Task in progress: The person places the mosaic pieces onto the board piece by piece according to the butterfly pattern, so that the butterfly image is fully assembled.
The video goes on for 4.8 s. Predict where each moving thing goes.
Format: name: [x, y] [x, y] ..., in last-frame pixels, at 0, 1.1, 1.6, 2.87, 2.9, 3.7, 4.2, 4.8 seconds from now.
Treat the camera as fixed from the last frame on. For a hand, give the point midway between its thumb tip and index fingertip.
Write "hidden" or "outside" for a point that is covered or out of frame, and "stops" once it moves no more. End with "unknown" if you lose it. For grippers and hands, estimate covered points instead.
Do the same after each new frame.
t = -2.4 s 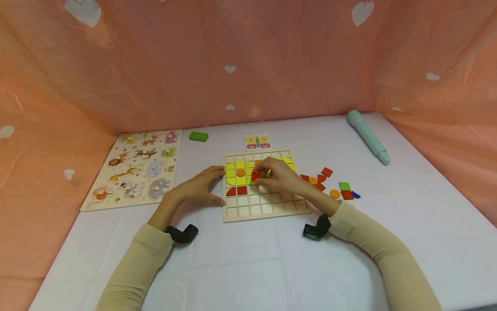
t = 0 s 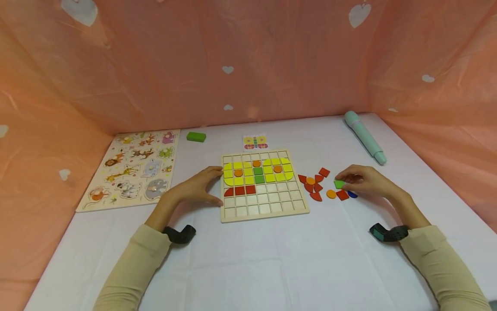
green square tile: [340, 184] [265, 182] [261, 188] stops
red square tile: [324, 172] [324, 172] [324, 172] [324, 172] [324, 172] [323, 172] [324, 173] [285, 178]
right hand: [337, 183] [262, 183] [257, 190] [323, 168] [323, 169] [326, 176] [322, 173] [282, 179]

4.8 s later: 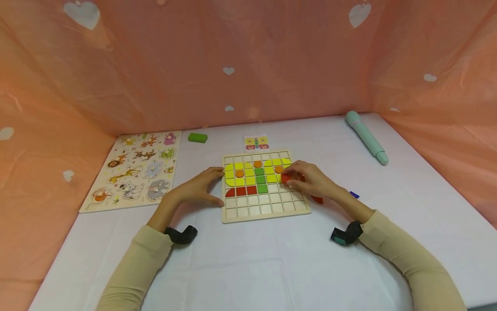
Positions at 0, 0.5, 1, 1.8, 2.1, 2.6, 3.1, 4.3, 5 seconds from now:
red square tile: [286, 179] [272, 187] stops
red square tile: [344, 195] [344, 195] [343, 194] [343, 193] [343, 194] [317, 179] [286, 185] stops
red quarter-circle tile: [303, 179] [303, 179] [303, 179] [303, 179] [303, 179] [303, 179] hidden [303, 178] [308, 167]
right hand: [283, 180] [268, 189] [282, 173] [332, 192] [339, 196] [313, 181] [281, 186] [298, 178] [303, 168]

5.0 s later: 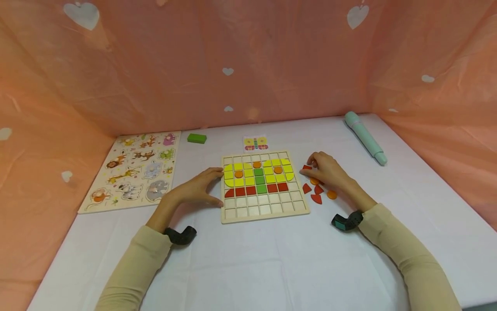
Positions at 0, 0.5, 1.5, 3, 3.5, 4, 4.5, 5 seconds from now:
red quarter-circle tile: [308, 168] [307, 165] [293, 181] [292, 186] stops
red quarter-circle tile: [320, 180] [320, 180] [320, 180] [320, 180] [320, 180] [320, 180] [322, 178] [302, 181]
right hand: [302, 168] [303, 165] [290, 182] [303, 175] [350, 183] [337, 187] [318, 181] [299, 183]

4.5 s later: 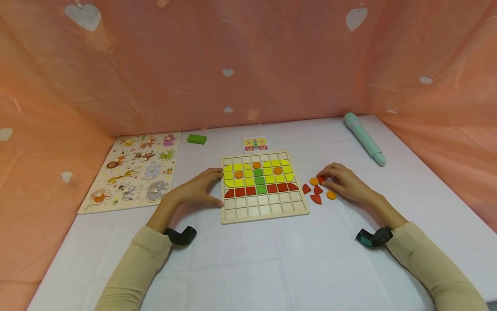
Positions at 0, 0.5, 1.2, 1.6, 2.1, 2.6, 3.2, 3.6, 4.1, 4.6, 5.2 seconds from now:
red quarter-circle tile: [322, 179] [301, 181] [295, 195] stops
orange round tile: [331, 194] hidden hidden hidden [331, 194] [319, 187] [287, 195] stops
right hand: [318, 181] [298, 184] [291, 197] [295, 192] [325, 191] [315, 190] [282, 197] [280, 197] [281, 198] [284, 190] [313, 181]

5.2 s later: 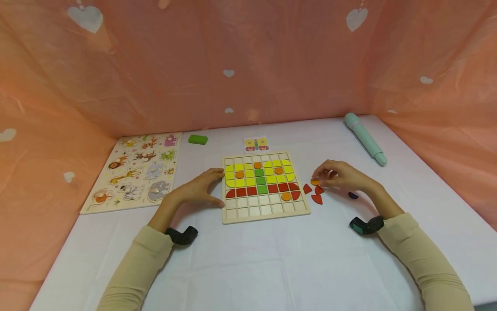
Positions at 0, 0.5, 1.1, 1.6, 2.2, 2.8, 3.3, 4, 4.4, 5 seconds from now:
red quarter-circle tile: [318, 190] [318, 190] [320, 184] [280, 194] [276, 197] stops
blue semicircle tile: [353, 195] [353, 195] [353, 195] [353, 195] [353, 195] [353, 195] [353, 195] [349, 195] [308, 186] [267, 194]
right hand: [314, 181] [314, 193] [315, 186] [276, 195] [271, 201] [282, 192] [344, 190] [347, 196] [308, 187] [265, 195]

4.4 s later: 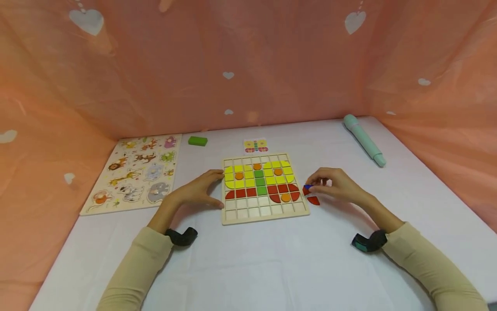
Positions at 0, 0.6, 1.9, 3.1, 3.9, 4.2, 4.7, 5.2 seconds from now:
blue semicircle tile: [308, 187] [266, 195] [262, 197] stops
red quarter-circle tile: [306, 192] [306, 192] [306, 192] [306, 192] [306, 190] [307, 192] [311, 186] [317, 185]
right hand: [307, 188] [264, 196] [260, 198] [309, 187] [302, 192] [302, 194] [306, 189] [314, 186]

